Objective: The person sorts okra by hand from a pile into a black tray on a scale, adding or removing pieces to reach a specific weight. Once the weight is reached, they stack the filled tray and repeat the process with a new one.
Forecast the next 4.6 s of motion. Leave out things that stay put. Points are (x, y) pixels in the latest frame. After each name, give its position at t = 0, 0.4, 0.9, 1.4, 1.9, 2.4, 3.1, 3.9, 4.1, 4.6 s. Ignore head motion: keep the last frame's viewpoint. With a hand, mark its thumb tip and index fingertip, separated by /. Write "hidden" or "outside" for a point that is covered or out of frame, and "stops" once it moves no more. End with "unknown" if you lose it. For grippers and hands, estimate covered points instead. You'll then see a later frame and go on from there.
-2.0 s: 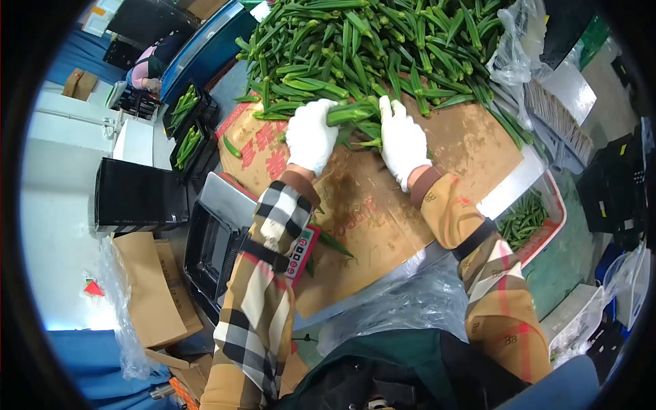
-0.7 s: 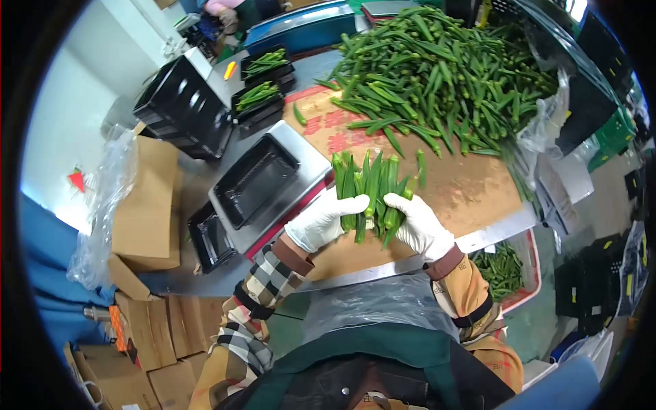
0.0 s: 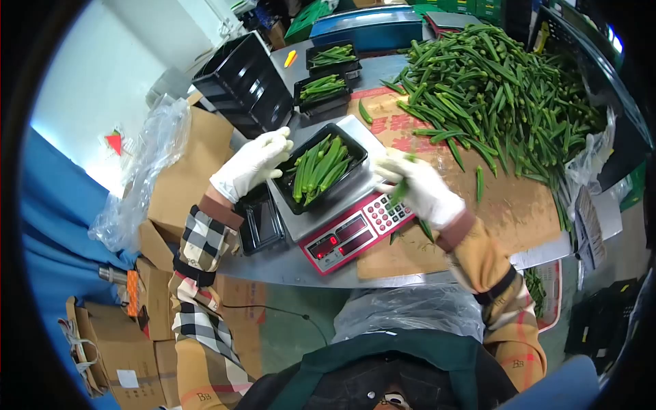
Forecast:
black plastic tray: (320, 169) (320, 169) (326, 163) (324, 90) (321, 82) stops
black plastic tray: (258, 218) (258, 218) (258, 218) (257, 218) (255, 218) (255, 218) (248, 220) (309, 153) (312, 164) (312, 164)
bunch of green okra: (320, 167) (320, 167) (327, 161) (324, 86) (321, 77) stops
few green okra pods: (400, 190) (476, 229) (477, 226) (474, 219) (475, 219) (475, 216) (475, 214) (453, 189) (464, 182) (453, 178)
left hand: (282, 141)/(286, 133) (253, 184)/(262, 181) (295, 186)/(300, 190) (303, 101)/(304, 105) (282, 109)/(277, 109) (269, 191)/(272, 206) (272, 211)/(266, 213) (382, 163)/(381, 149) (407, 158)/(403, 146) (418, 161)/(422, 143)
right hand: (389, 154)/(381, 152) (483, 208)/(481, 202) (477, 209)/(477, 201) (470, 211)/(472, 204) (468, 214)/(472, 206) (467, 210)/(472, 203) (468, 210)/(473, 202) (455, 209)/(459, 198) (468, 197)/(473, 185) (460, 192)/(467, 176)

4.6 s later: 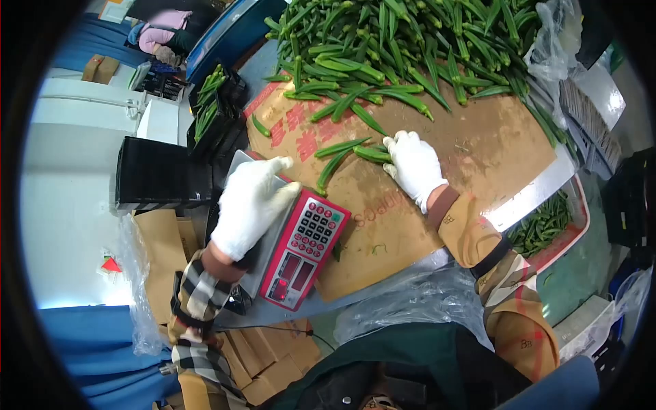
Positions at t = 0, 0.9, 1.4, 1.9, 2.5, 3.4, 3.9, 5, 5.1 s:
bunch of green okra: hidden hidden hidden hidden (369, 240) (346, 233) (328, 242) (380, 254) (402, 260)
few green okra pods: (373, 155) (375, 46) (424, 146) (464, 157) (461, 184) (461, 184) (461, 184) hidden hidden
left hand: (293, 188)/(285, 165) (365, 49)/(331, 22) (410, 156)/(403, 116) (414, 249)/(404, 214) (365, 263)/(350, 250) (357, 250)/(345, 240) (350, 254)/(344, 241) (375, 258)/(372, 254) (390, 265)/(390, 261)
right hand: (389, 166)/(389, 143) (375, 66)/(391, 36) (434, 152)/(418, 118) (475, 168)/(483, 124) (438, 233)/(439, 208) (504, 215)/(499, 196) (491, 218)/(483, 209) (477, 181)/(478, 159) (492, 164)/(500, 146)

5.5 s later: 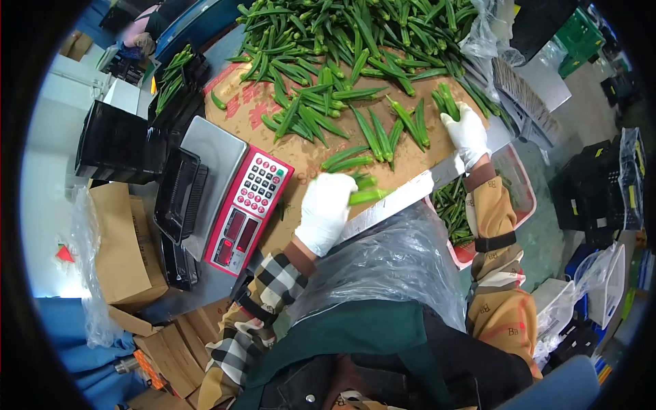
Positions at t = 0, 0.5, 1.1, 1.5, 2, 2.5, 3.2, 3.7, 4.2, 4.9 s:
bunch of green okra: (364, 192) (359, 161) (315, 197) (296, 202) (309, 185) (164, 175) (166, 198) (166, 198) (166, 198) (171, 185)
left hand: (348, 200)/(354, 188) (339, 162)/(342, 131) (324, 200)/(317, 183) (303, 205)/(313, 189) (292, 191)/(299, 177) (142, 170)/(162, 163) (159, 230)/(149, 218) (164, 204)/(154, 190) (138, 236)/(137, 228) (164, 215)/(170, 214)
right hand: (441, 116)/(452, 108) (413, 122)/(423, 112) (360, 144)/(377, 117) (360, 151)/(378, 128) (316, 180)/(318, 162) (156, 198)/(166, 171) (337, 220)/(346, 189) (337, 208)/(345, 187) (338, 205)/(345, 185) (340, 203)/(346, 188)

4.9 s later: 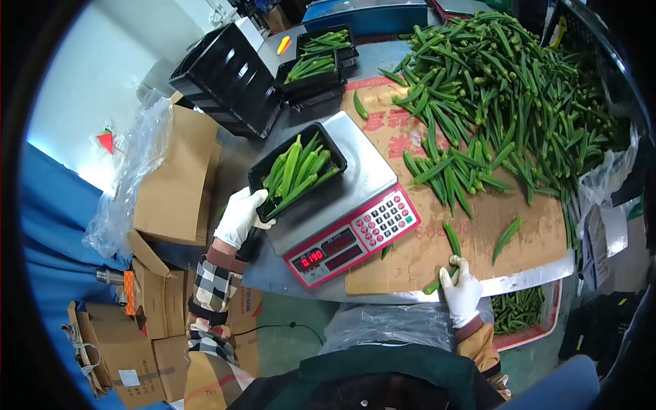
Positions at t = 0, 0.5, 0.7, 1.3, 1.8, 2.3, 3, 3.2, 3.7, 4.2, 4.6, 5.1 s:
black plastic tray: (297, 171) (305, 104) (308, 118) (302, 122) stops
black plastic tray: (246, 241) (246, 241) (246, 241) (246, 241) (247, 234) (240, 231) (280, 187) stops
bunch of green okra: (297, 170) (305, 102) (307, 116) (302, 122) stops
bunch of green okra: hidden hidden hidden hidden hidden hidden hidden hidden hidden (523, 204) (523, 187) (527, 183)
green okra pod: (440, 281) (441, 281) (440, 282) (439, 282) (441, 284) (473, 272) (508, 183) (461, 138) hidden hidden hidden hidden
left hand: (264, 190)/(269, 191) (276, 114)/(274, 115) (281, 132)/(274, 133) (245, 231)/(248, 231) (259, 254)/(260, 251) (259, 246)/(253, 251) (363, 204)/(357, 174) (455, 176)/(447, 141) (477, 260)/(493, 225) (442, 269)/(460, 261) (447, 240)/(458, 225) (470, 242)/(470, 229)
right hand: (442, 271)/(453, 261) (443, 271)/(453, 260) (443, 271)/(453, 261) (442, 270)/(453, 262) (442, 274)/(455, 260) (475, 266)/(472, 260) (501, 196)/(512, 180) (464, 161)/(469, 142) (511, 230)/(515, 209) (524, 215)/(536, 205) (530, 205)/(539, 196) (529, 202)/(541, 187)

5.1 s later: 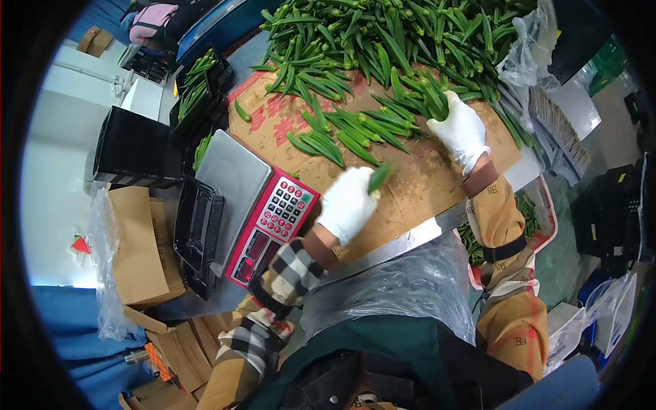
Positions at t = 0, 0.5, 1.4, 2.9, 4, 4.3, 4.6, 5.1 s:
black plastic tray: (198, 222) (198, 222) (198, 222) (198, 222) (192, 222) (183, 228) stops
bunch of green okra: (434, 99) (373, 122) (398, 134) (201, 221) (186, 230) (170, 242) stops
green okra pod: hidden hidden hidden hidden (205, 224) (207, 215) (221, 209) (367, 228)
left hand: (377, 193)/(372, 179) (322, 153)/(331, 142) (294, 162)/(330, 148) (153, 273)/(165, 262) (189, 240)/(160, 231) (208, 228)/(196, 216) (221, 253)/(206, 238) (205, 263)/(187, 250)
right hand: (432, 120)/(443, 97) (391, 122)/(393, 113) (380, 147)/(379, 136) (366, 225)/(362, 220) (355, 233)/(347, 228) (355, 232)/(348, 228) (348, 237)/(344, 226) (344, 236)/(344, 233)

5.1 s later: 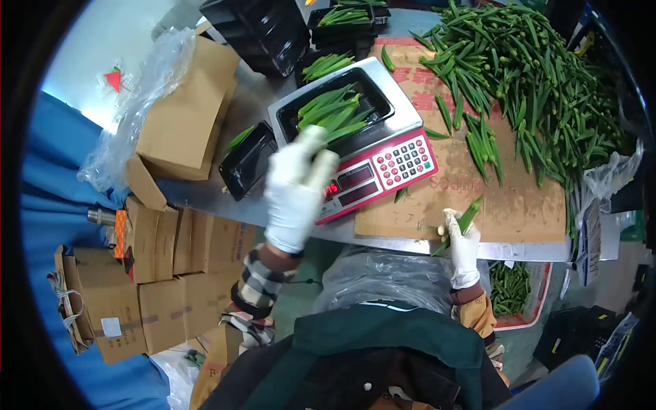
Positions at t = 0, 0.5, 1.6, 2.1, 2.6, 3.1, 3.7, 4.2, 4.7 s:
black plastic tray: (335, 110) (351, 96) hidden hidden hidden hidden hidden hidden hidden
black plastic tray: (249, 161) (249, 161) (253, 177) (254, 161) (253, 158) (253, 156) (347, 102) (348, 105) (349, 108)
bunch of green okra: (332, 113) (351, 95) hidden hidden hidden hidden hidden hidden hidden
green okra pod: (463, 220) (451, 213) (444, 207) (441, 206) (442, 207) (442, 207) (469, 197) (546, 111) (514, 109)
left hand: (328, 158)/(318, 132) (302, 106)/(308, 108) (262, 185)/(266, 185) (271, 187)/(269, 171) (259, 171)/(257, 167) (259, 157)/(252, 153) (358, 137)/(369, 110) (521, 70)/(507, 70) (510, 115)/(508, 97)
right hand: (445, 216)/(443, 214) (443, 210)/(448, 204) (440, 212)/(447, 203) (438, 213)/(445, 202) (439, 213)/(446, 202) (440, 212)/(446, 201) (466, 203)/(467, 195) (541, 110)/(546, 111) (510, 112)/(512, 103)

